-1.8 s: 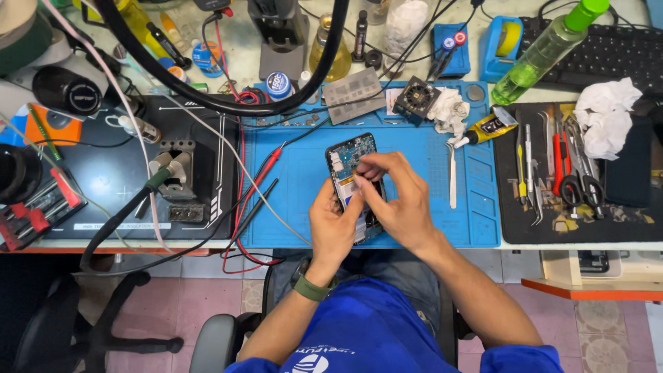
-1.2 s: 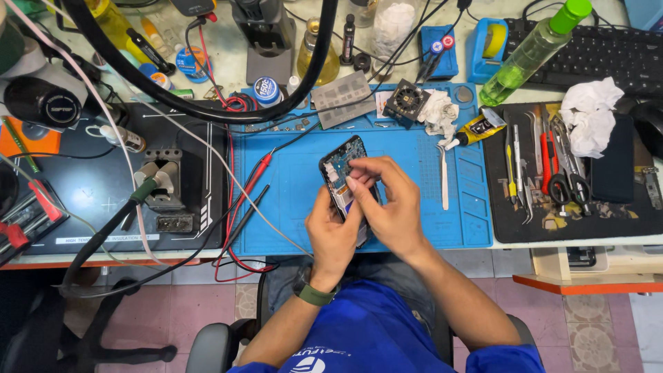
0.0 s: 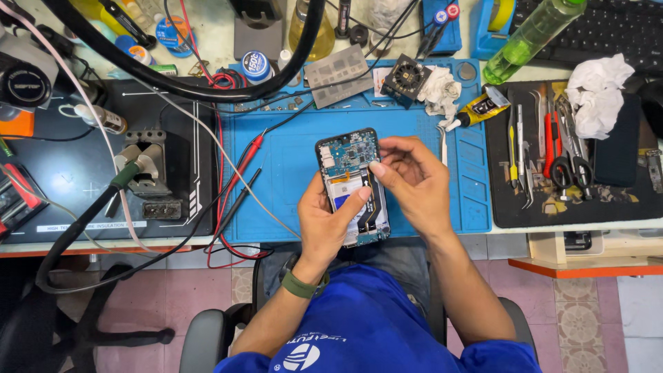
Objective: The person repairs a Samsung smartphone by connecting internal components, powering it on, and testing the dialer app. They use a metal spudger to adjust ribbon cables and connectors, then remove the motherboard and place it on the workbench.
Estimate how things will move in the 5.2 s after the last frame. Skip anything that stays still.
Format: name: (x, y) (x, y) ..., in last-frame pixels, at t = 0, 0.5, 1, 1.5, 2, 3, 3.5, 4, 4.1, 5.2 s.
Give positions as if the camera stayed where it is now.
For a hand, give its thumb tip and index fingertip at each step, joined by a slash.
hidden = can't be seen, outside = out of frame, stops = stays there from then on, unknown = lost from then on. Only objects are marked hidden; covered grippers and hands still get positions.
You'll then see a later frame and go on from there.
opened smartphone: (353, 188) (361, 197) (359, 200) (356, 191) (356, 199) (372, 209) (374, 213) (380, 199) (379, 199) (389, 194)
motherboard with ribbon cable and sub-board: (348, 155) (360, 163) (359, 164) (355, 166) (350, 163) (372, 181) (374, 185) (373, 159) (373, 158) (388, 153)
left hand: (366, 192)/(356, 166) (373, 202)/(365, 174) (371, 204)/(364, 180) (369, 200)/(356, 187) (367, 204)/(357, 176) (363, 204)/(360, 181) (364, 203)/(363, 189) (378, 247)/(369, 175) (378, 251)/(363, 171) (397, 251)/(361, 160)
right hand: (373, 169)/(378, 148) (381, 177)/(383, 161) (391, 182)/(397, 163) (373, 185)/(387, 164) (418, 172)/(428, 160) (401, 194)/(409, 172) (401, 202)/(412, 178) (412, 208)/(422, 183) (406, 247)/(407, 230) (413, 251)/(406, 232)

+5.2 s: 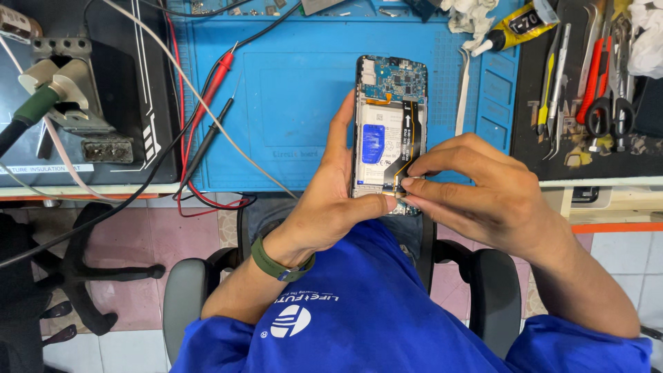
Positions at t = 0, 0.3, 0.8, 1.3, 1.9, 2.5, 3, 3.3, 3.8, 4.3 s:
opened smartphone: (390, 135) (391, 133) (390, 132) (353, 102) (295, 101) (306, 106) (315, 112) (318, 114) (338, 130) (345, 126)
motherboard with ribbon cable and sub-board: (393, 81) (394, 79) (395, 78) (343, 43) (261, 59) (276, 65) (295, 75) (296, 77) (328, 95) (338, 91)
left hand: (394, 203)/(357, 89) (393, 202)/(357, 89) (392, 201)/(355, 89) (317, 129)/(342, 77) (247, 131)/(295, 64) (259, 125)/(319, 67) (283, 127)/(328, 76) (279, 123)/(332, 78) (309, 138)/(340, 103) (312, 140)/(345, 109)
right hand: (413, 203)/(407, 183) (412, 201)/(408, 183) (407, 202)/(405, 185) (427, 158)/(442, 115) (353, 180)/(386, 138) (365, 190)/(407, 151) (371, 212)/(429, 171) (380, 202)/(420, 151) (357, 119)/(368, 65) (339, 129)/(345, 111)

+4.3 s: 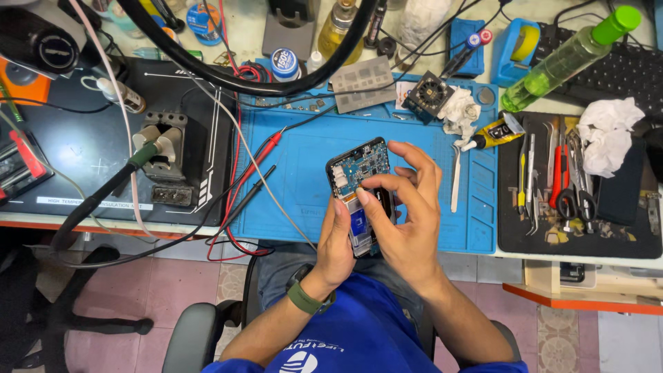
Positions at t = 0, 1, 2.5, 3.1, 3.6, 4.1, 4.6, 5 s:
opened smartphone: (363, 195) (354, 201) (348, 182) (354, 179) (355, 182) (348, 180) (313, 192) (245, 270)
motherboard with ribbon cable and sub-board: (360, 168) (351, 178) (410, 145) stops
red multimeter probe: (266, 150) (266, 150) (266, 150) (266, 150) (266, 150) (266, 150) (266, 150) (251, 179)
left hand: (335, 203)/(363, 182) (323, 193)/(357, 177) (325, 162)/(361, 157) (334, 168)/(362, 156) (361, 193)/(362, 165) (354, 190)/(354, 164) (319, 204)/(314, 174) (248, 280)/(245, 241)
right hand: (360, 195)/(367, 182) (368, 179)/(379, 164) (416, 130)/(424, 121) (417, 164)/(419, 151) (395, 179)/(395, 164) (391, 200)/(409, 174) (411, 189)/(419, 173) (286, 184)/(272, 164)

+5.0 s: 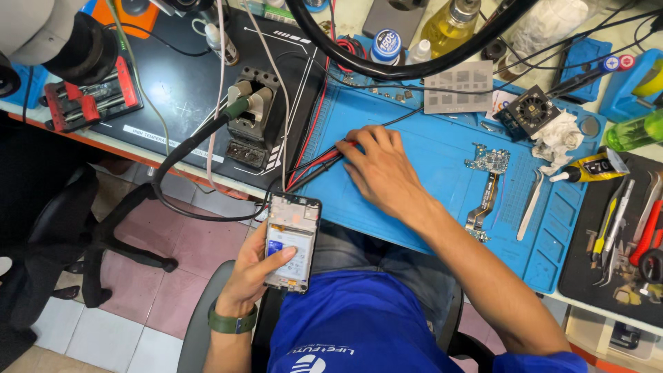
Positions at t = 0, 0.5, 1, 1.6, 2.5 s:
opened smartphone: (290, 242) (308, 252) (329, 248) (343, 224) (398, 193)
red multimeter probe: (326, 156) (310, 146) (326, 118) stops
black multimeter probe: (321, 170) (308, 163) (316, 146) stops
left hand: (292, 252)/(296, 214) (305, 262)/(314, 225) (325, 259)/(335, 222) (343, 235)/(349, 198) (400, 205)/(393, 172)
right hand: (350, 169)/(342, 145) (325, 145)/(313, 129) (391, 140)/(384, 114) (366, 143)/(359, 125) (409, 226)/(414, 212)

